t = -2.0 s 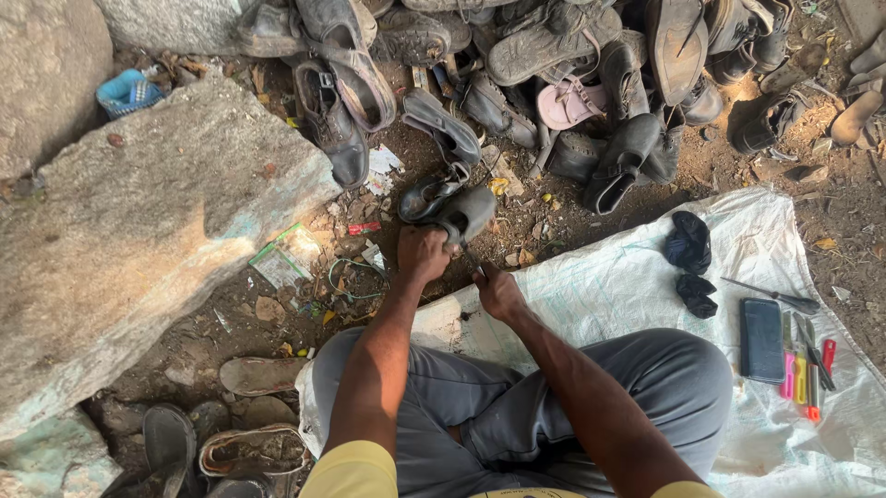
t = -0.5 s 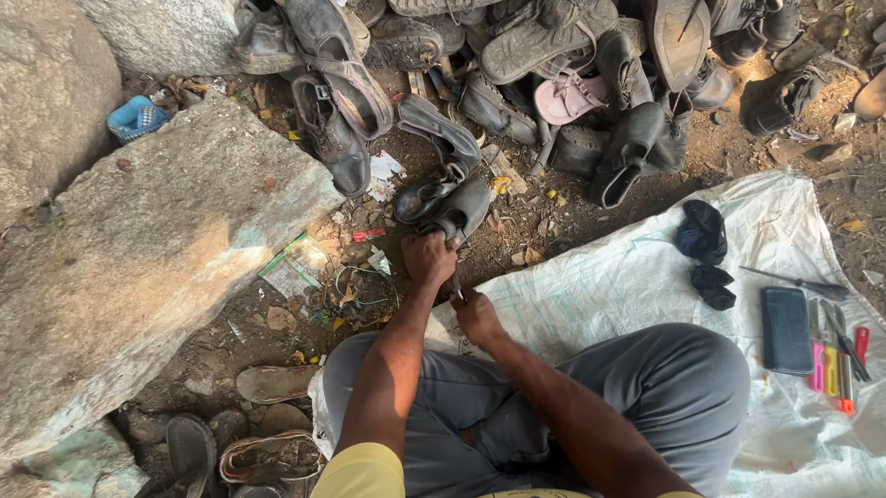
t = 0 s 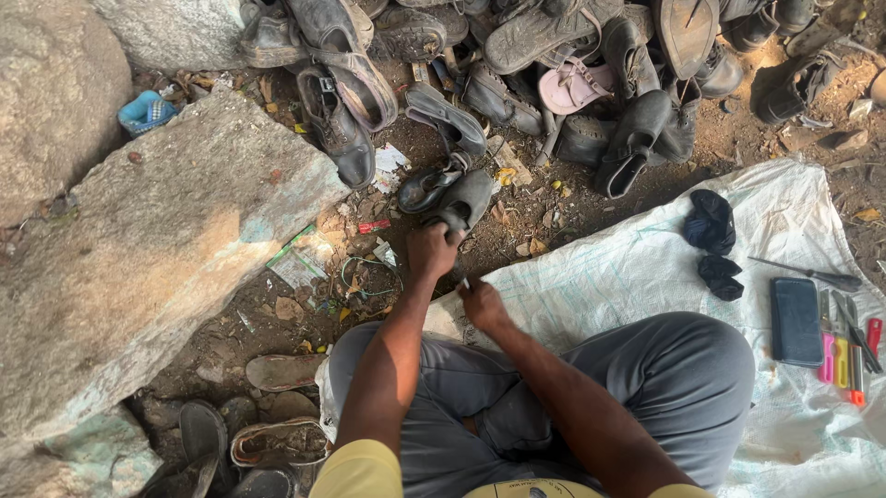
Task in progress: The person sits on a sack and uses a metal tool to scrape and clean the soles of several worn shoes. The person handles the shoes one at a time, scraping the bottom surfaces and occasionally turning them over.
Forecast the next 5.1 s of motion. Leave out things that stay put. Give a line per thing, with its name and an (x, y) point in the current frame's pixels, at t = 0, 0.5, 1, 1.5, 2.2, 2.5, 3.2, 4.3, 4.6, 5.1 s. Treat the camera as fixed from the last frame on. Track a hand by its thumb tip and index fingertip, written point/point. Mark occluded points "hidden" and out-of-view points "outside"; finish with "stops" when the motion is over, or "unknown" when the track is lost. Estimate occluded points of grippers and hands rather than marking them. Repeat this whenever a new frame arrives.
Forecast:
metal knife: (464, 281) (478, 276) (481, 270) (479, 266) (470, 287) (472, 271) (475, 279) (490, 264) (492, 266) (476, 256)
worn black strap shoe with detachable sole: (461, 206) (465, 203) (456, 189) (460, 194) (454, 189) (441, 194) (449, 214) (449, 211) (436, 262) (419, 250)
left hand: (458, 231)/(450, 243) (479, 242)/(469, 243) (477, 230)/(463, 236) (480, 238)/(465, 235) (475, 223)/(464, 226) (480, 225)/(468, 235) (464, 257)/(459, 254) (495, 228)/(489, 223) (488, 239)/(471, 231) (458, 222)/(451, 218)
right hand: (461, 286)/(466, 285) (476, 275)/(479, 274) (482, 282)/(485, 288) (474, 266)/(479, 262) (466, 297)/(472, 288) (463, 275)/(462, 278) (473, 285)/(476, 280) (484, 273)/(483, 284) (488, 270)/(492, 263) (471, 262)/(478, 263)

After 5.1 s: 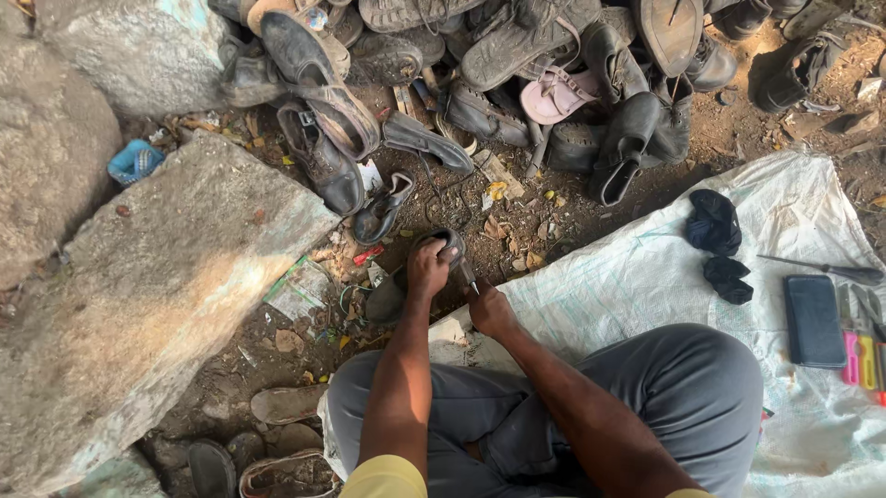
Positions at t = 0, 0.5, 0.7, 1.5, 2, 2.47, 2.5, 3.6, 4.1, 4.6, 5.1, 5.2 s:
metal knife: (471, 281) (464, 292) (462, 283) (454, 291) (453, 288) (455, 304) (455, 303) (452, 301) (453, 311) (454, 312) (455, 294) (454, 288)
worn black strap shoe with detachable sole: (414, 277) (413, 280) (414, 279) (412, 275) (416, 275) (420, 276) (420, 275) (417, 269) (406, 270) (408, 265) (416, 258) (415, 257)
left hand: (451, 247)/(445, 243) (455, 250)/(444, 244) (454, 249)/(444, 241) (447, 240)/(438, 235) (441, 240)/(439, 234) (433, 238)/(431, 239) (433, 239)/(431, 238) (425, 231)/(424, 231) (424, 244)/(402, 233) (435, 280)/(402, 270) (430, 272)/(414, 251) (426, 270)/(411, 251)
right hand: (466, 288)/(474, 287) (464, 305)/(472, 298) (457, 285)/(460, 288) (452, 302)/(460, 292) (448, 292)/(457, 287) (453, 318)/(465, 300) (453, 316)/(464, 299) (456, 321)/(467, 310) (457, 329)/(466, 317) (457, 330)/(466, 315) (462, 308)/(465, 296) (459, 300)/(462, 288)

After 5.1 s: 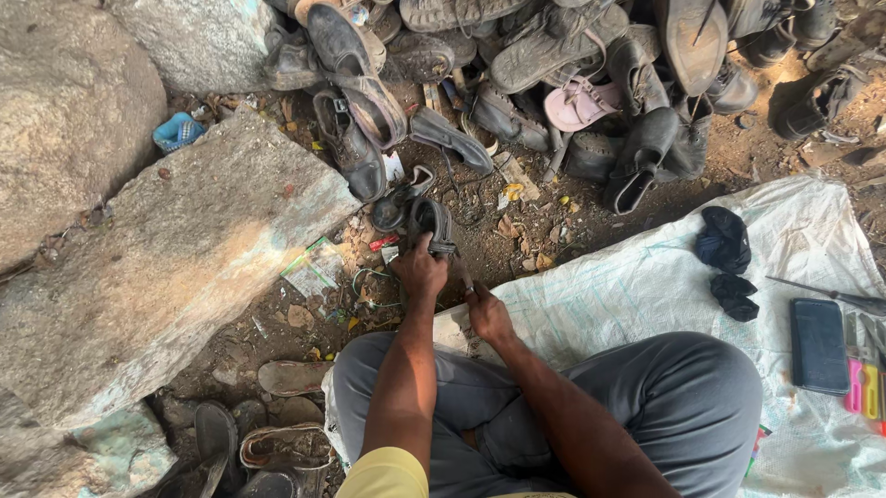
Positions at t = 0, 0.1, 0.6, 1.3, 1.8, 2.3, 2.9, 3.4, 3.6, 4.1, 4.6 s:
metal knife: (465, 278) (464, 272) (455, 283) (450, 266) (446, 296) (450, 302) (482, 259) (479, 283) (476, 277) (464, 311) (518, 277)
worn black strap shoe with detachable sole: (431, 241) (430, 239) (426, 245) (426, 244) (425, 242) (427, 235) (453, 206) (451, 210) (447, 208) (443, 204) (445, 221)
left hand: (443, 255)/(428, 233) (438, 253)/(426, 233) (427, 246)/(418, 233) (433, 249)/(429, 234) (425, 245)/(424, 233) (427, 231)/(420, 221) (482, 228)/(474, 201) (472, 219)/(468, 204) (469, 216)/(464, 201) (464, 202)/(455, 193) (459, 223)/(416, 212)
right hand: (471, 291)/(475, 281) (469, 283)/(473, 273) (461, 299)/(466, 285) (449, 268)/(451, 271) (448, 306)/(453, 304) (457, 316)/(456, 321) (485, 266)/(491, 261) (482, 294)/(490, 298) (477, 285)/(484, 293) (463, 324)/(471, 321) (515, 286)/(523, 278)

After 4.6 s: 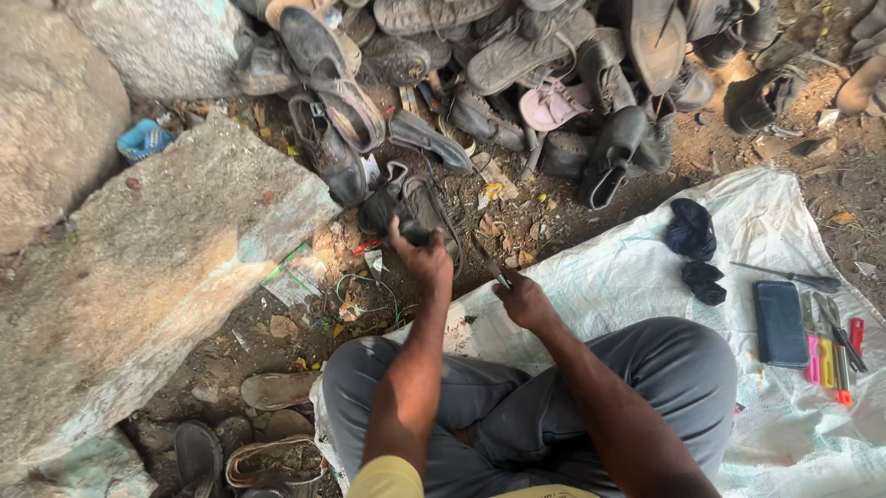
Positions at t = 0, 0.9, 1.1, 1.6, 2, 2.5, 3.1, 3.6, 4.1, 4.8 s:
metal knife: (500, 277) (429, 243) (454, 196) (473, 218) (489, 237) (505, 214) (495, 240) (499, 261) (490, 261) (464, 267)
worn black strap shoe with detachable sole: (426, 225) (425, 233) (425, 233) (427, 236) (446, 229) (441, 235) (435, 232) (436, 231) (438, 230) (432, 224)
left hand: (441, 226)/(396, 217) (423, 282)/(386, 270) (422, 277)/(396, 281) (446, 284)/(447, 265) (459, 266)/(459, 263) (475, 252)/(478, 243) (484, 249)/(471, 236) (486, 241)/(469, 234) (483, 238)/(466, 229) (455, 214)/(451, 209)
right hand: (498, 286)/(505, 278) (455, 256)/(446, 242) (464, 216)/(472, 215) outside (504, 261)/(503, 239) (515, 230)/(516, 222) (499, 249)/(506, 250) (503, 273)/(511, 276) (487, 266)/(492, 266) (464, 278)/(469, 285)

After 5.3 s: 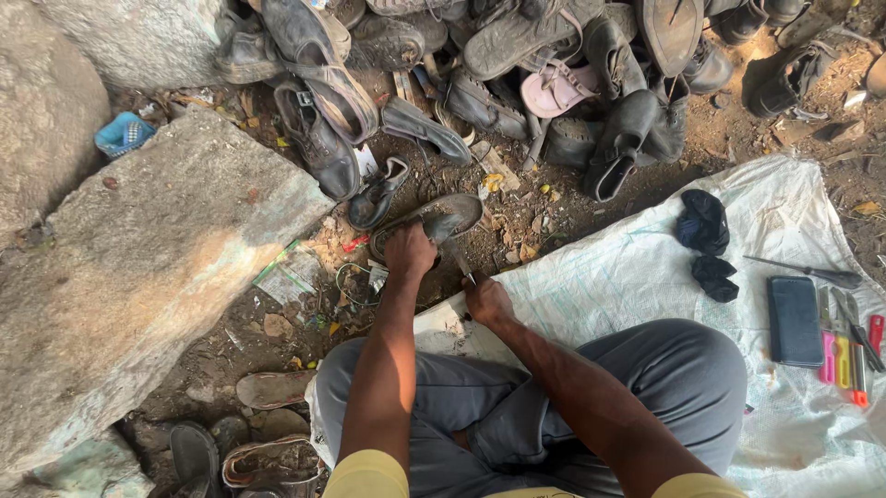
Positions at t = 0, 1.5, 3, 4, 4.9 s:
metal knife: (464, 267) (456, 258) (491, 220) (608, 173) (545, 185)
worn black strap shoe with detachable sole: (426, 225) (437, 227) (444, 227) (443, 223) (272, 494)
left hand: (432, 244)/(418, 230) (412, 205)/(409, 204) (440, 227)/(440, 216) (457, 260)/(422, 221) (342, 437)/(296, 423)
right hand: (464, 278)/(472, 283) (463, 277)/(469, 274) (493, 258)/(498, 254) (595, 216)/(587, 214) (547, 228)/(552, 225)

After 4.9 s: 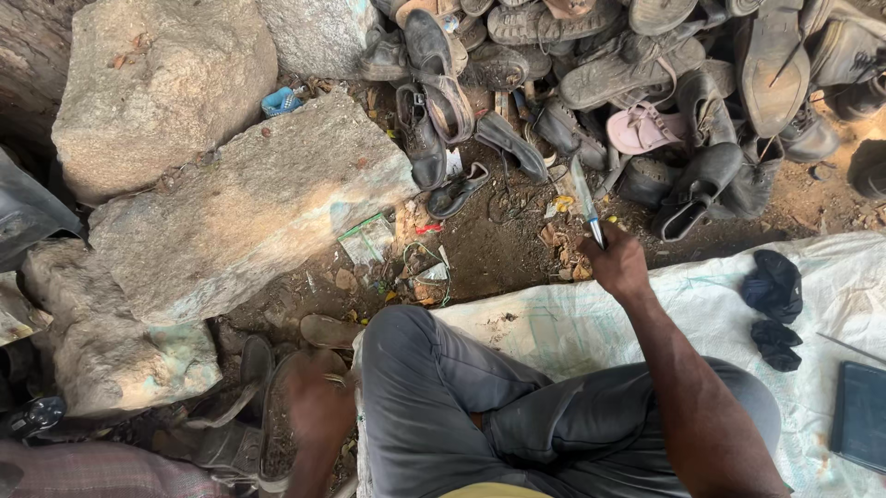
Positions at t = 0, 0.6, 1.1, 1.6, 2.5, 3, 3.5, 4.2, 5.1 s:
metal knife: (587, 202) (667, 160) (862, 142) (719, 187) (504, 254) (549, 288) (558, 266) (559, 258) (547, 272)
worn black strap shoe with detachable sole: (288, 419) hidden hidden hidden (298, 387) stops
dusty black lace-up shoe: (869, 169) (869, 169) (869, 169) (728, 212) (547, 268) (536, 245) (517, 252) (509, 266) (513, 269)
left hand: (358, 373)/(325, 353) (579, 299)/(570, 256) (591, 286)/(580, 255) (592, 292)/(580, 264) (511, 285)/(510, 271) (503, 256)/(501, 237) (519, 229)/(490, 202) (517, 232)/(502, 223) (518, 228)/(505, 218)
right hand: (580, 240)/(587, 240) (652, 203)/(666, 202) (844, 173)/(871, 162) (881, 172)/(876, 168) (506, 283)/(516, 276) (552, 306)/(560, 297) (560, 277)/(567, 272) (573, 266)/(576, 268) (558, 281)/(565, 285)

